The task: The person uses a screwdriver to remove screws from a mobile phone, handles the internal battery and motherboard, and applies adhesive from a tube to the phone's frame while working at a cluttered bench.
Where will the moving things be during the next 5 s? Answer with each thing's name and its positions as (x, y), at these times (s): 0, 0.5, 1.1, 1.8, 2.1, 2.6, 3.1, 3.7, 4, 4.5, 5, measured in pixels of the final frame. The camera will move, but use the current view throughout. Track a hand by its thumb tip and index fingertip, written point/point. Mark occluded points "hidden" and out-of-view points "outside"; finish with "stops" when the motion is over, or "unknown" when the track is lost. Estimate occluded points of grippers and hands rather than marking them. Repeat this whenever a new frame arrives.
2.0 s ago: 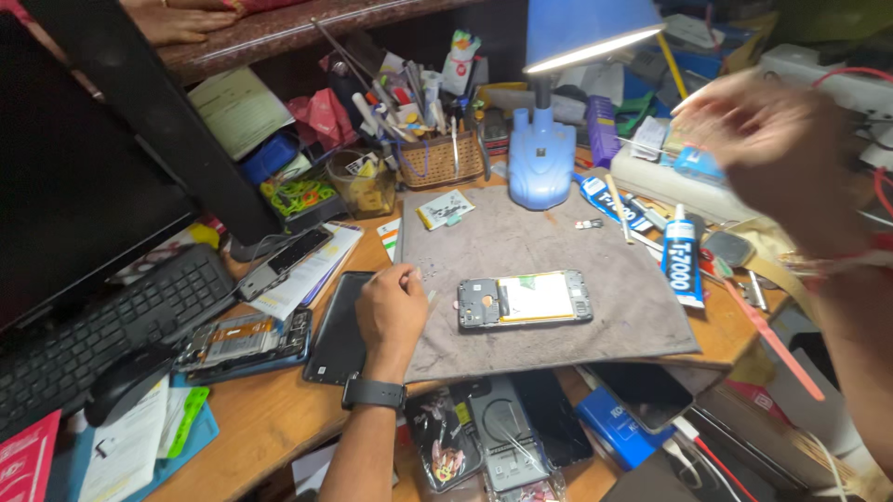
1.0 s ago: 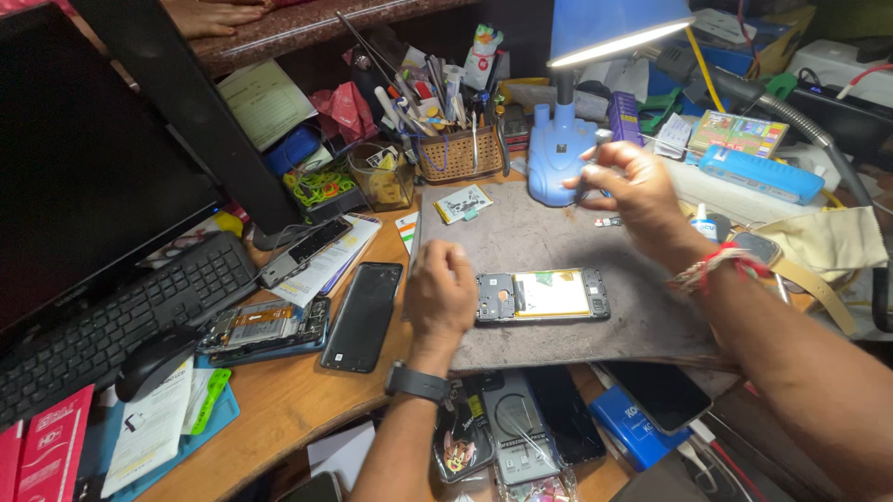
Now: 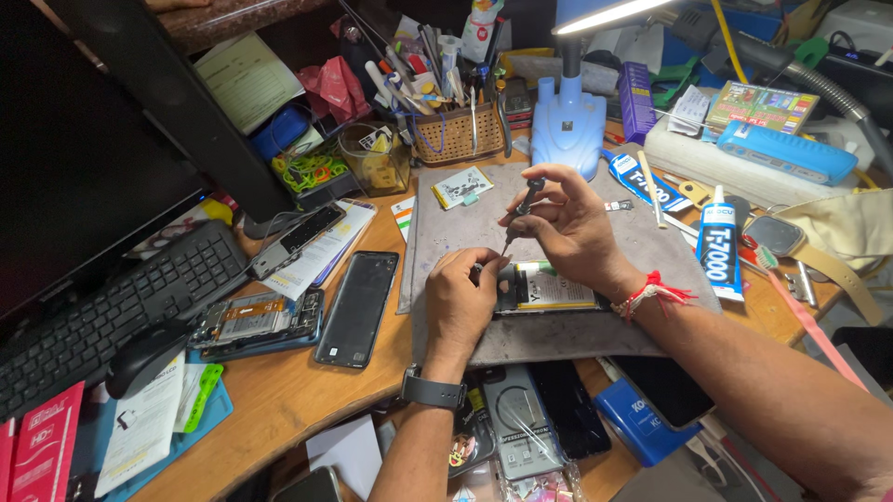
small black precision screwdriver: (520, 213) (514, 221) (510, 228) (507, 229) (509, 234) (509, 236) (510, 236) (509, 236) (495, 206) (489, 216) (483, 223)
left hand: (501, 259)/(495, 259) (499, 259)/(494, 260) (529, 283)/(504, 265) (527, 286)/(502, 256) (499, 273)/(486, 254) (499, 276)/(485, 256) (499, 277)/(484, 255) (425, 259)/(423, 256) (442, 267)/(436, 269) (461, 258)/(454, 256) (474, 258)/(464, 262)
right hand: (523, 220)/(527, 175) (518, 230)/(515, 189) (518, 231)/(499, 192) (507, 238)/(490, 199) (503, 230)/(491, 199) (506, 230)/(488, 201) (503, 227)/(490, 200) (503, 226)/(491, 205) (496, 196)/(484, 172) (496, 204)/(488, 176) (489, 212)/(479, 185)

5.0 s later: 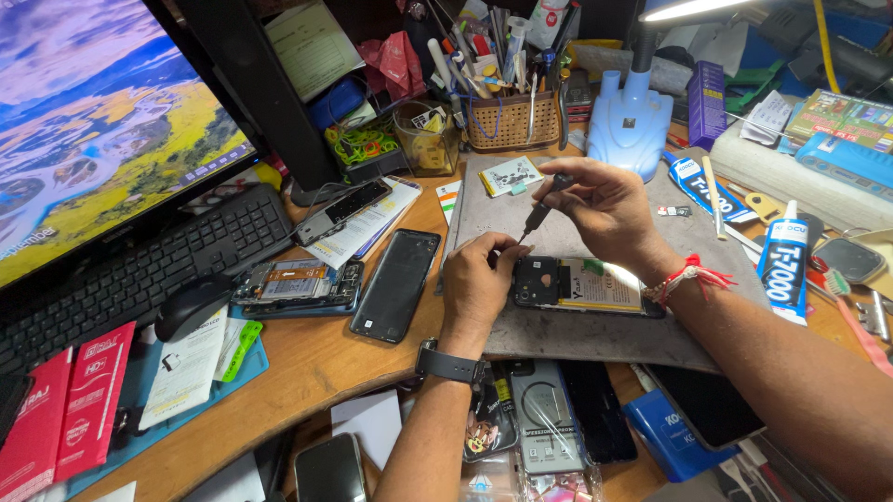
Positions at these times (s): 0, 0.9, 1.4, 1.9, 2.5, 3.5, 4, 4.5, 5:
small black precision screwdriver: (540, 211) (537, 212) (534, 215) (530, 221) (530, 215) (548, 207) (568, 228) (564, 240) (566, 257)
left hand: (525, 246)/(514, 248) (559, 282)/(528, 257) (568, 282)/(528, 250) (564, 283)/(523, 252) (480, 234)/(478, 238) (533, 255)/(533, 253) (548, 265)/(542, 269) (546, 269)/(541, 267) (584, 310)/(553, 296)
right hand: (548, 200)/(541, 171) (545, 209)/(526, 167) (537, 208)/(522, 174) (531, 217)/(516, 187) (524, 203)/(509, 177) (554, 192)/(536, 170) (582, 209)/(565, 189) (574, 228)/(557, 213) (567, 240)/(555, 225)

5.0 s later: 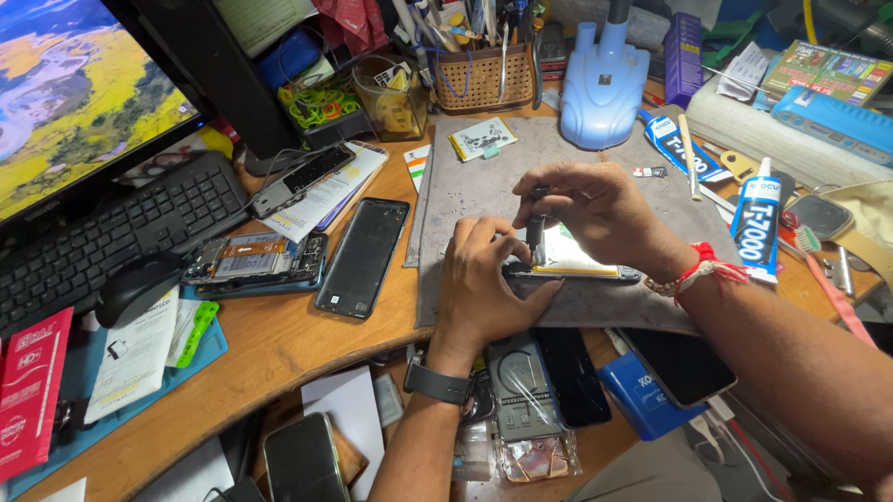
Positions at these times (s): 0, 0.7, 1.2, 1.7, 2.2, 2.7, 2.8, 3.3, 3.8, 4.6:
left hand: (554, 280)/(522, 267) (551, 281)/(524, 266) (441, 228)/(417, 212) (455, 212)/(449, 214) (456, 212)/(451, 215) (456, 215)/(448, 220) (456, 218)/(448, 224) (503, 234)/(495, 240) (500, 230)/(491, 236) (477, 220)/(479, 222)
right hand: (537, 207)/(524, 192) (536, 215)/(522, 206) (530, 233)/(509, 205) (526, 229)/(512, 196) (529, 230)/(511, 200) (528, 228)/(511, 208) stops

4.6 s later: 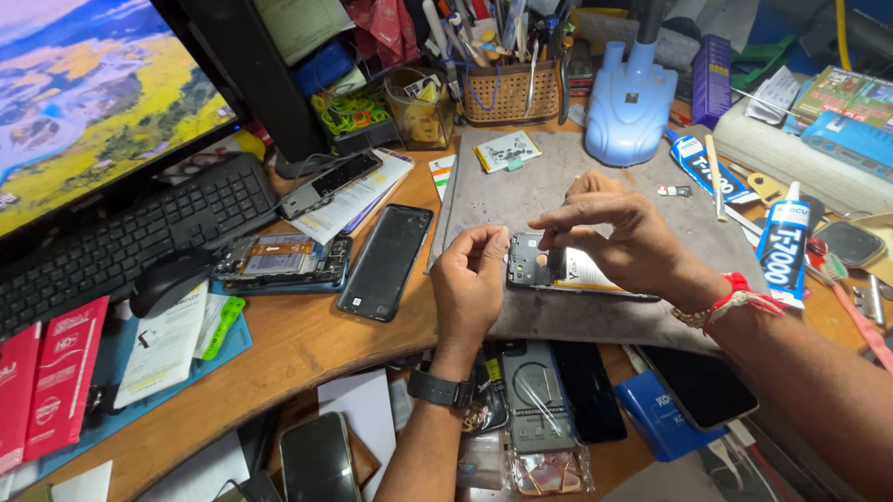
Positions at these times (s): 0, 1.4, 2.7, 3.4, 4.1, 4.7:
small black precision screwdriver: (555, 254) (558, 227) stops
left hand: (501, 232)/(503, 235) (540, 249)/(536, 252) (558, 265)/(546, 262) (574, 293)/(546, 262) (480, 231)/(472, 227) (479, 234)/(476, 234)
right hand: (552, 247)/(533, 225) (572, 214)/(560, 197) (562, 222)/(553, 199) (558, 225)/(547, 206) (545, 221)/(536, 190) (548, 220)/(535, 193)

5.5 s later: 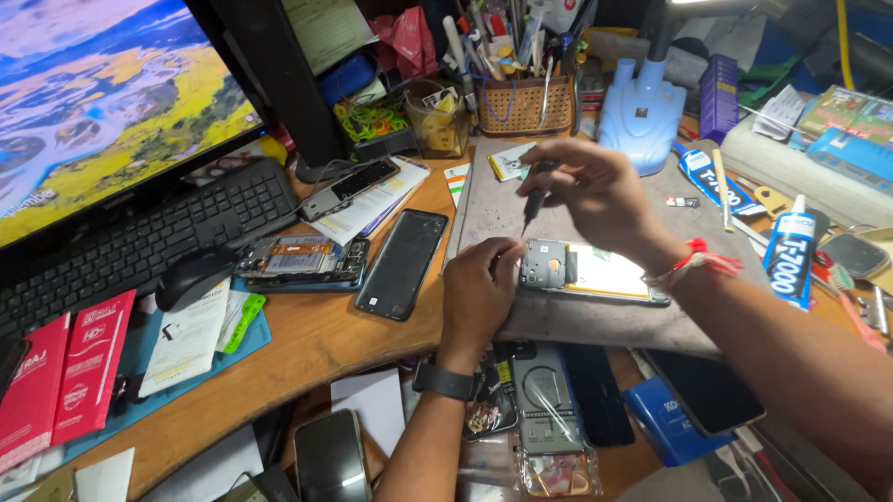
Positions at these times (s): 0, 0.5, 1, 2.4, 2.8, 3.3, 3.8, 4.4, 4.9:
small black precision screwdriver: (534, 202) (532, 209) (532, 229) (527, 234) (526, 237) (527, 242) (526, 237) stops
left hand: (518, 247)/(518, 246) (515, 246)/(509, 246) (530, 260)/(521, 258) (493, 228)/(483, 228) (481, 225)/(482, 229) (487, 223)/(482, 229) (505, 263)/(503, 260) (511, 264)/(503, 268) (512, 265)/(505, 267)
right hand: (541, 181)/(530, 163) (536, 195)/(527, 177) (534, 212)/(518, 206) (519, 222)/(507, 193) (521, 222)/(504, 198) (525, 227)/(506, 210) (528, 223)/(508, 206) (534, 215)/(522, 205) (536, 215)/(523, 206)

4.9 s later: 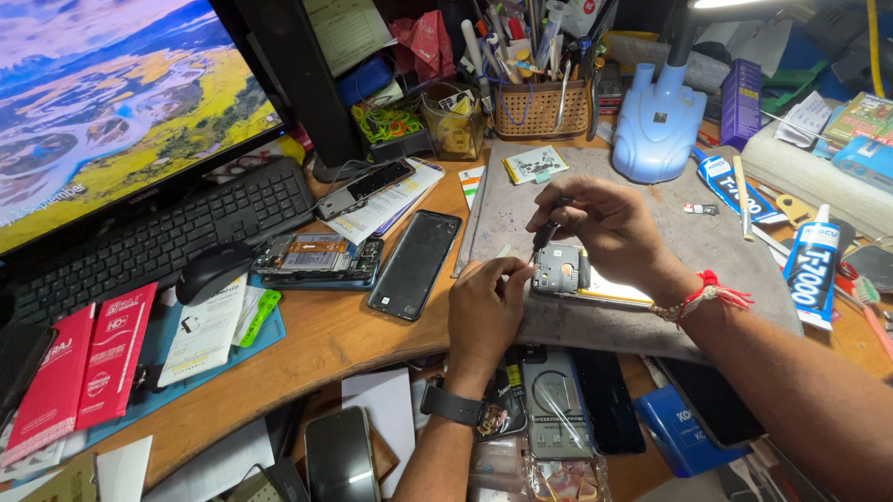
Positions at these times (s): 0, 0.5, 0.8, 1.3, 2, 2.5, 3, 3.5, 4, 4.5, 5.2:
small black precision screwdriver: (544, 233) (543, 239) (541, 245) (543, 252) (539, 260) (546, 257) (538, 260) (538, 258) (540, 257) (582, 186) (556, 215)
left hand: (529, 267)/(523, 268) (529, 268)/(523, 269) (529, 269)/(524, 270) (559, 304)/(535, 283) (555, 302)/(531, 287) (556, 299)/(531, 281) (545, 302)/(525, 287) (514, 233)/(515, 222) (514, 231)/(514, 229) (541, 230)/(537, 234) (541, 237)/(536, 236)
right hand: (556, 217)/(543, 207) (553, 224)/(540, 214) (550, 233)/(541, 225) (552, 240)/(534, 229) (538, 252)/(517, 229) (535, 255)/(519, 227) (535, 256)/(516, 225) (536, 252)/(516, 230) (537, 251)/(519, 230) (590, 169)/(584, 145) (564, 200)/(551, 185)

